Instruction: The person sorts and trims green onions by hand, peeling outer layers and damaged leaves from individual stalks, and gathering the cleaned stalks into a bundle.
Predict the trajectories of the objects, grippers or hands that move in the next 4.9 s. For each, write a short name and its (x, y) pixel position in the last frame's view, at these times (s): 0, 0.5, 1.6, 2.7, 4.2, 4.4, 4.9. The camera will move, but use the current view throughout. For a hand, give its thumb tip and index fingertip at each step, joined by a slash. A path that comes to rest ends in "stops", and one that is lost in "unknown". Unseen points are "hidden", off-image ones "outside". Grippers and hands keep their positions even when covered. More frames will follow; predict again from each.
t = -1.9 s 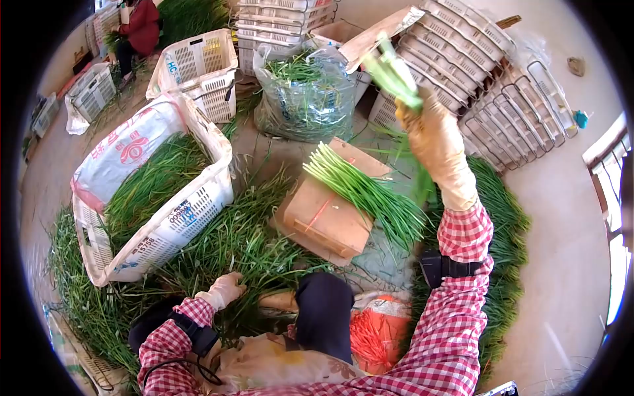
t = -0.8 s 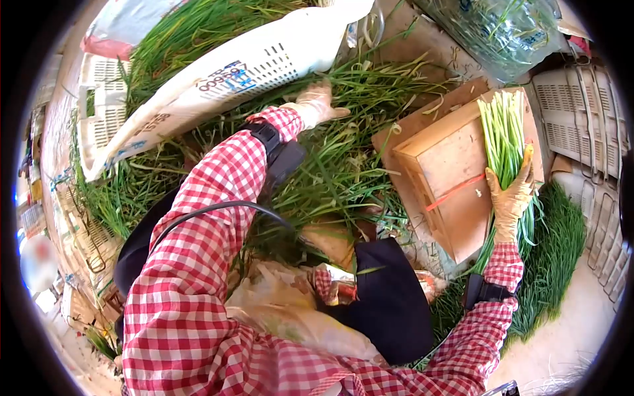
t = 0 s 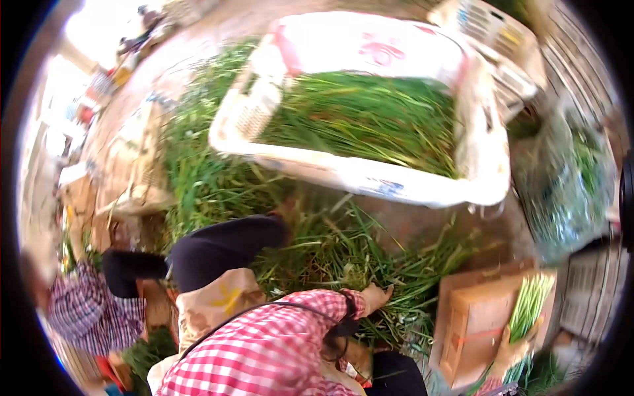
heap of loose green leaf scraps: (352, 262) (286, 224) (199, 134) hidden hidden hidden hidden
large bundle of untrimmed green onions: (357, 144) (357, 144) (357, 144) (357, 144) (377, 168) (383, 171) (384, 173)
left hand: (378, 301)/(388, 287) (233, 173)/(229, 173) (198, 120)/(195, 123) (354, 117)/(348, 116) (375, 156)/(391, 126) (378, 145)/(386, 128) (370, 188)/(394, 143)
right hand: (510, 325)/(543, 318) (508, 330)/(545, 320) (491, 191)/(504, 156) (472, 166)/(472, 157) stops

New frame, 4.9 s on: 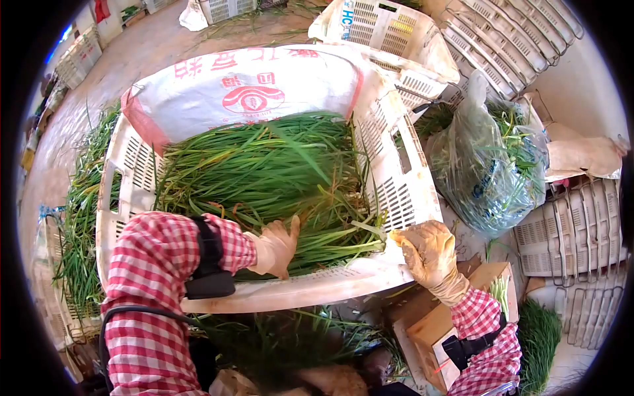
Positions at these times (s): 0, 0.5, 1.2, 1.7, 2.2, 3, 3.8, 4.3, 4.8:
large bundle of untrimmed green onions: (292, 243) (290, 236) (245, 187) (191, 173) hidden outside (310, 339) (314, 332) (314, 332)
left hand: (283, 279)/(293, 217) (279, 236)/(289, 201) (179, 196)/(189, 205) (128, 219)/(137, 219) unknown
right hand: (403, 246)/(402, 233) (402, 244)/(399, 235) (406, 246)/(404, 239) (191, 164)/(217, 149) unknown

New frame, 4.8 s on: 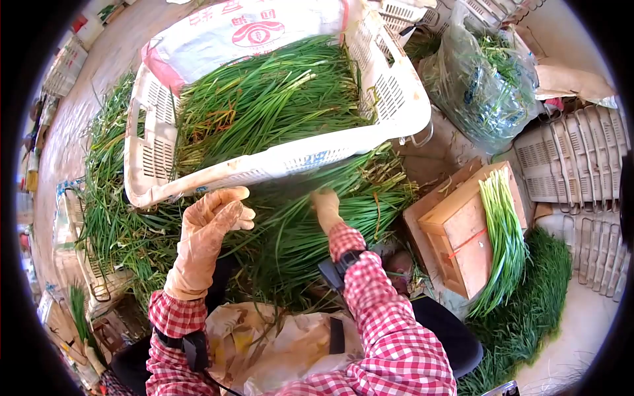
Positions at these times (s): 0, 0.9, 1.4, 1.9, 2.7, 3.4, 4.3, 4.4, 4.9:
small bunch of peeled green onions: hidden (259, 285) (284, 266) (168, 211) (245, 245) (276, 302) (198, 271) (208, 273) (241, 276)
left hand: (239, 206)/(243, 194) (282, 288)/(273, 290) (292, 267)/(278, 260) (178, 204)/(159, 186) (262, 229)/(277, 245) (289, 314)/(303, 292) (195, 264)/(209, 263) (216, 273)/(225, 256) (250, 270)/(246, 258)
right hand: (313, 192)/(319, 194) (397, 298)/(390, 298) (303, 261)/(295, 258) (323, 273)/(316, 282) (378, 162)/(380, 142) (364, 301)/(358, 281) (414, 268)/(413, 263) (391, 285)/(398, 277) outside

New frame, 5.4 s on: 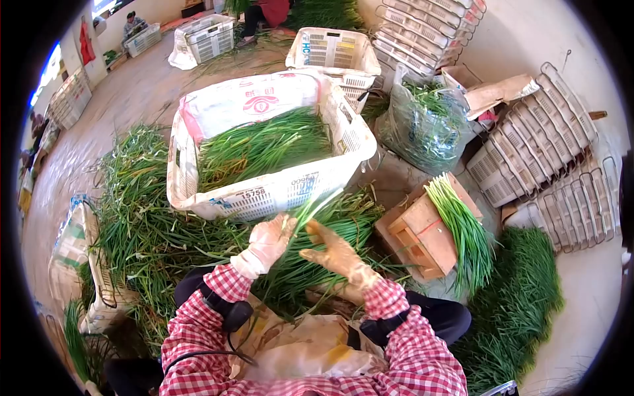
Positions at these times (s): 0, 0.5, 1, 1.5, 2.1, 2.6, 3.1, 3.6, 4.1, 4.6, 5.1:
small bunch of peeled green onions: (292, 226) (282, 246) (201, 199) (251, 206) (280, 212) (235, 206) (204, 211) (254, 208) (253, 199) (284, 231) (274, 246)
left hand: (295, 225)/(288, 222) (277, 228)/(287, 225) (184, 187)/(184, 175) (241, 179)/(253, 184) (291, 208)/(299, 201) (246, 202)/(244, 196) (188, 179)/(191, 174) (255, 191)/(254, 195) (268, 192)/(263, 192) (300, 223)/(303, 223) (296, 246)/(288, 245)
right hand: (305, 244)/(309, 229) (272, 250)/(269, 258) (342, 263)/(344, 260) (342, 207)/(343, 209) (328, 222)/(316, 229) (347, 258)/(338, 266) (326, 286)/(325, 284) (344, 223)/(352, 223) (334, 205)/(328, 205) (330, 205)/(322, 210) (374, 188)/(364, 188)

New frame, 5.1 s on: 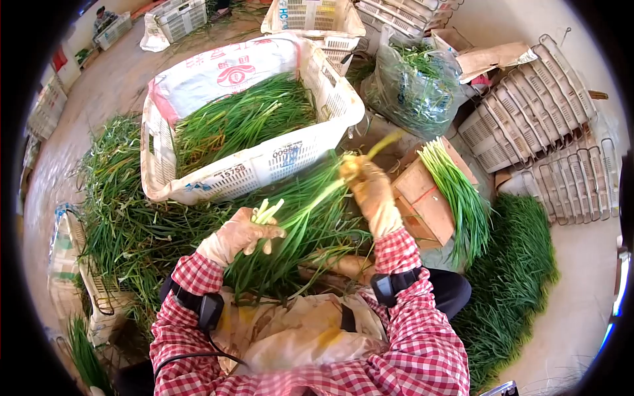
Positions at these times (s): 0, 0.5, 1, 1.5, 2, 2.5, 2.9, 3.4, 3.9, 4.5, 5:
small bunch of peeled green onions: (256, 233) (265, 227) (270, 228) (234, 204) (270, 215) (255, 200) (288, 224) (274, 233) (276, 232) (277, 240) (265, 207)
left hand: (280, 231)/(271, 230) (291, 228)/(280, 228) (288, 220)/(279, 222) (234, 192)/(232, 186) (276, 196)/(275, 205) (275, 191)/(272, 189) (310, 214)/(309, 202) (296, 235)/(294, 234) (300, 238)/(303, 244) (298, 244)/(287, 244) (276, 198)/(278, 207)
right hand: (364, 157)/(353, 157) (298, 211)/(295, 201) (280, 229)/(292, 219) (328, 246)/(325, 248) (284, 236)/(277, 236) (334, 165)/(341, 163) (325, 206)/(320, 210) (401, 200)/(393, 202) (308, 239)/(298, 217) (333, 218)/(330, 215) (354, 194)/(358, 199)

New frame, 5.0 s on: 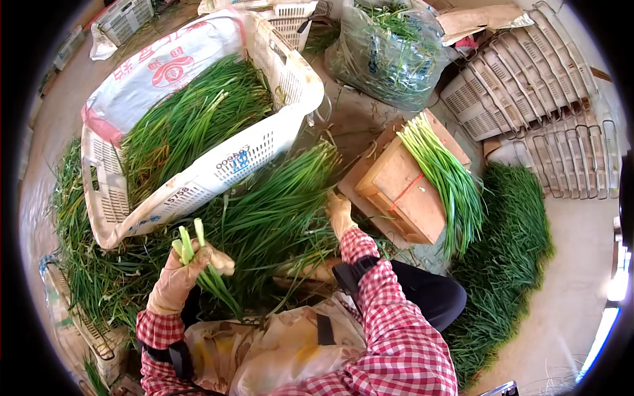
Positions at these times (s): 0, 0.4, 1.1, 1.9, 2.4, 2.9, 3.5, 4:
small bunch of peeled green onions: (200, 265) (202, 252) (212, 268) (196, 265) (199, 266) (208, 251) (206, 277) (206, 290)
left hand: (210, 252)/(216, 258) (222, 245)/(224, 238) (238, 260)/(229, 249) (203, 244)/(210, 240) (201, 248)/(215, 236) (220, 240)/(226, 235) (225, 266)/(223, 267) (223, 286)/(224, 278)
right hand: (324, 191)/(330, 194) (306, 198)/(307, 193) (339, 253)/(344, 232) (268, 282)/(263, 282) (323, 210)/(322, 210) (294, 204)/(288, 197) (312, 214)/(315, 205) (276, 236)/(279, 228)

